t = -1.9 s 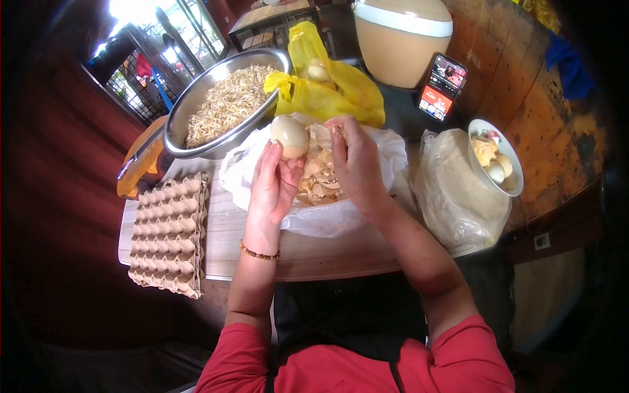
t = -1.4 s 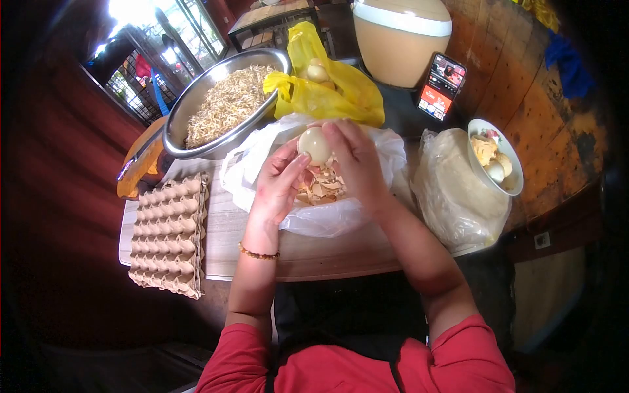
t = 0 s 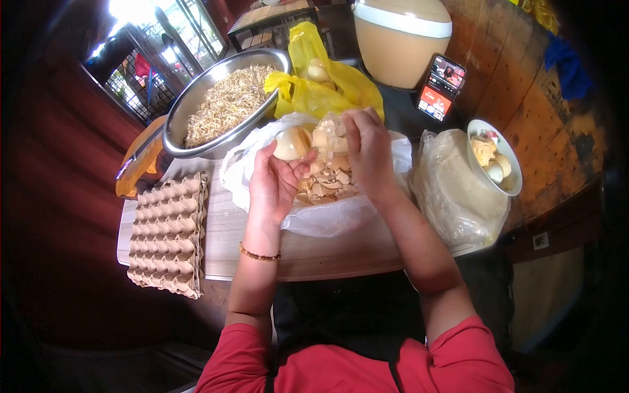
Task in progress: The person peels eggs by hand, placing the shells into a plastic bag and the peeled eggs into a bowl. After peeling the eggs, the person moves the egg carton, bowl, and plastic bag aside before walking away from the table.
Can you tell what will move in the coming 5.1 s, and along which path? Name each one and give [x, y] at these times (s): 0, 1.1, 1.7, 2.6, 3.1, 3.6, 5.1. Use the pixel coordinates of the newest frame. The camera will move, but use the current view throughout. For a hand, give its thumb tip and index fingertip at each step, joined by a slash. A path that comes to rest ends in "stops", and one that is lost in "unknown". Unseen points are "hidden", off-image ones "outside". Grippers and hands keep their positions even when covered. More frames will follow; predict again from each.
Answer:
boiled egg: [292, 143] [314, 139] [309, 143] [312, 143] [298, 156] [282, 170] [272, 181]
left hand: [274, 141]/[296, 131] [296, 141]/[307, 122] [308, 147]/[308, 129] [302, 143]/[314, 136] [289, 148]/[295, 143] [257, 153]/[287, 161] [247, 157]/[275, 172]
right hand: [349, 116]/[347, 115] [334, 127]/[325, 114] [323, 134]/[324, 119] [330, 130]/[327, 119] [332, 137]/[327, 127] [302, 165]/[311, 140] [302, 181]/[306, 171]

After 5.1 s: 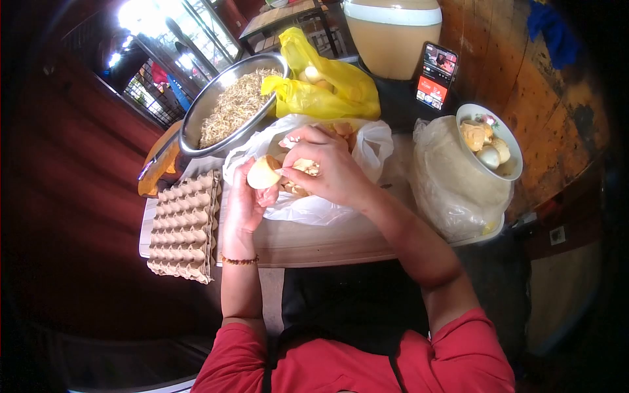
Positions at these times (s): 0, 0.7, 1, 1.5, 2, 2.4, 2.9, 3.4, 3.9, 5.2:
left hand: [243, 153]/[268, 165] [257, 155]/[279, 168] [257, 156]/[284, 173] [255, 158]/[276, 165] [270, 162]/[280, 166] [269, 163]/[279, 168] [267, 163]/[276, 166] [272, 165]/[277, 167] [271, 165]/[276, 167] [264, 165]/[278, 166]
right hand: [287, 171]/[291, 162] [292, 161]/[298, 156] [297, 153]/[300, 148] [285, 169]/[291, 159] [288, 168]/[291, 164] [287, 171]/[290, 165] [290, 167]/[292, 163] [284, 178]/[288, 171] [289, 173]/[293, 167] [290, 172]/[292, 167]

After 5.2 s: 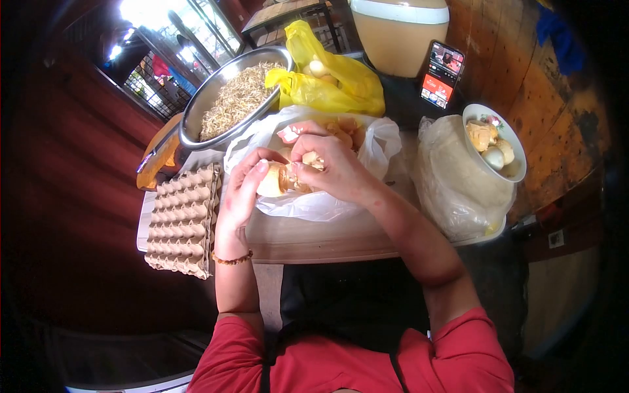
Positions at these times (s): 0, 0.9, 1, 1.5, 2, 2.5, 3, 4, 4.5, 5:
boiled egg: [271, 179] [265, 167] [258, 166] [258, 64] hidden hidden hidden hidden hidden hidden
yellow plastic bag of eggs: [326, 79] [326, 79] [326, 79] [326, 79] [335, 80] [335, 79] [333, 79] [319, 89] stops
left hand: [268, 159]/[282, 160] [244, 142]/[268, 155] [234, 141]/[262, 156] [268, 53]/[264, 47] [317, 65]/[309, 55] [299, 91]/[312, 70] [265, 69]/[278, 39] [229, 189]/[224, 172] [255, 182]/[242, 151] [270, 167]/[265, 148]
right hand: [294, 167]/[296, 162] [291, 169]/[294, 164] [294, 166]/[297, 160] [305, 162]/[295, 157] [300, 165]/[298, 154] [297, 169]/[297, 156] [309, 161]/[298, 145] [311, 149]/[301, 132] [298, 159]/[293, 150] [274, 167]/[279, 149]

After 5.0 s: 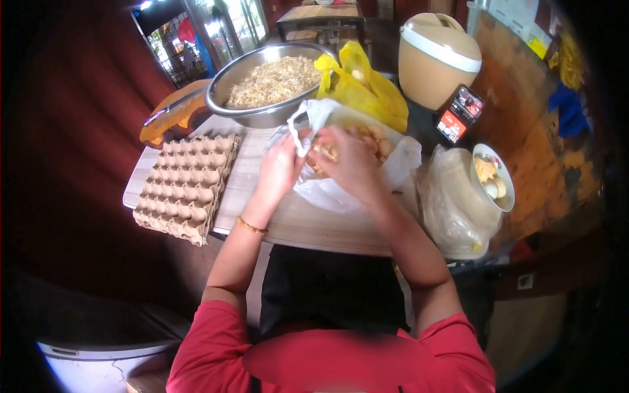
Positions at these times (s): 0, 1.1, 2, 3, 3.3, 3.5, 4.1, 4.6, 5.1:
white plastic bag of eggshells: [342, 157] [325, 159] [131, 171] [131, 171] [131, 171] [131, 171] [131, 171] [131, 171] hidden
cardboard egg tray: [187, 187] [187, 187] [198, 179] [154, 185] [155, 187] [155, 187] [155, 187] [155, 187] hidden
left hand: [305, 149]/[308, 130] [261, 103]/[273, 95] [234, 192]/[217, 157] [184, 188]/[162, 174] [246, 195]/[224, 171] [262, 194]/[250, 162] [274, 188]/[262, 163] [277, 168]/[269, 151] [274, 159]/[268, 140]
right hand: [316, 149]/[323, 135] [354, 168]/[354, 142] [391, 187]/[396, 174] [384, 214]/[389, 201] [394, 212]/[391, 199] [401, 212]/[386, 212] [368, 180]/[367, 181] [354, 182]/[374, 180] [399, 229]/[406, 229]

